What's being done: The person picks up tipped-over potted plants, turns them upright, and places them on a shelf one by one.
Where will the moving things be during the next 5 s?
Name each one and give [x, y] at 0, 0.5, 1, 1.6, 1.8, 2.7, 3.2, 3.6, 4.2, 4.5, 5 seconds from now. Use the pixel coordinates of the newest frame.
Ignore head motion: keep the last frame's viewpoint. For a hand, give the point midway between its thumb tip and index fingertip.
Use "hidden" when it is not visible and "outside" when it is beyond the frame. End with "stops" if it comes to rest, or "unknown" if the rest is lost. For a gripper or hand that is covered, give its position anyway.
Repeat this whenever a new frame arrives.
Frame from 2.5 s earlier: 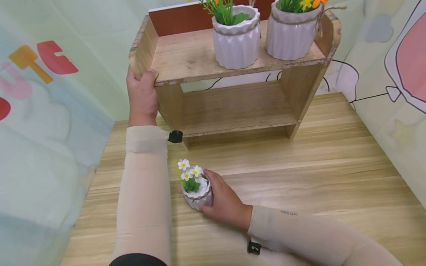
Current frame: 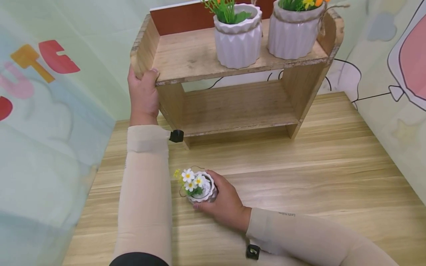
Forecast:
white ribbed pot with white daisies: [202, 188] [202, 183] [202, 180] [201, 176] [200, 174] [198, 170] [197, 166] [196, 163] [195, 158] [193, 157] [191, 153]
right hand: [192, 186] [192, 182] [191, 179] [188, 176] [188, 174] [186, 169] [185, 165] [183, 163] [183, 157] [181, 156] [179, 152]

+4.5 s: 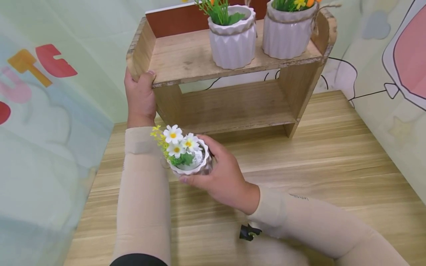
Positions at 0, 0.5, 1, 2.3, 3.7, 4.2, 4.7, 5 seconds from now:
white ribbed pot with white daisies: [190, 158] [188, 154] [188, 150] [185, 137] [184, 128] [182, 125] [180, 116] [180, 113]
right hand: [179, 157] [176, 153] [177, 149] [173, 137] [171, 127] [170, 123] [168, 113] [168, 109]

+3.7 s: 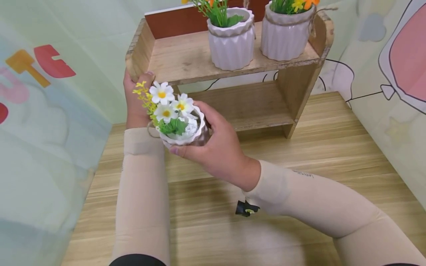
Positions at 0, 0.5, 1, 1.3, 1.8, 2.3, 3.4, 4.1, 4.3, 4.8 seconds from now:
white ribbed pot with white daisies: [183, 129] [181, 126] [179, 117] [179, 113] [178, 109] [178, 100] [174, 84] [170, 75] [167, 73] [166, 70]
right hand: [170, 127] [169, 123] [167, 114] [167, 109] [165, 104] [166, 94] [162, 79] [157, 72] [155, 70] [153, 66]

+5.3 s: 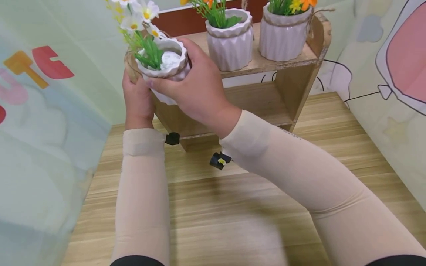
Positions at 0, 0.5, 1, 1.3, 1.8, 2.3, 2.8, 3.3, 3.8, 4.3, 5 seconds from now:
white ribbed pot with white daisies: [164, 69] [165, 68] [164, 68] [164, 67] [164, 66] [164, 66] [164, 66] [164, 67] [164, 66] [163, 65] [161, 61]
right hand: [152, 66] [153, 64] [153, 63] [153, 63] [153, 63] [153, 62] [152, 61] [152, 62] [152, 62] [152, 62] [152, 56]

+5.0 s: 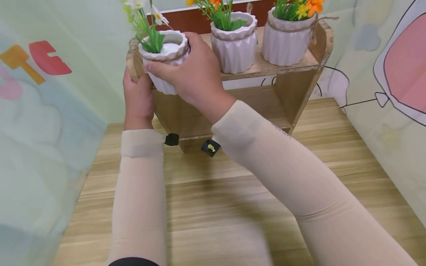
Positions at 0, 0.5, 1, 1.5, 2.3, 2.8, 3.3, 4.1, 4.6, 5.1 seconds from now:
white ribbed pot with white daisies: [165, 61] [165, 59] [166, 56] [166, 54] [167, 51] stops
right hand: [155, 55] [155, 52] [156, 50] [158, 47] [160, 44] [160, 42] [161, 42] [162, 43] [174, 51] [185, 74]

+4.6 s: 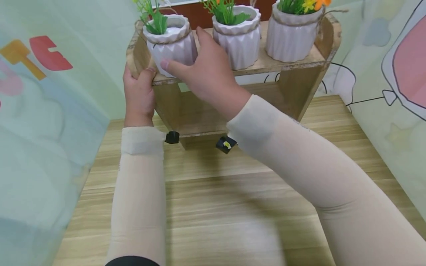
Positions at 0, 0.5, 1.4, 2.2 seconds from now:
left hand: [141, 60] [141, 60] [141, 63] [148, 81]
right hand: [174, 46] [186, 71] [225, 104] [251, 118]

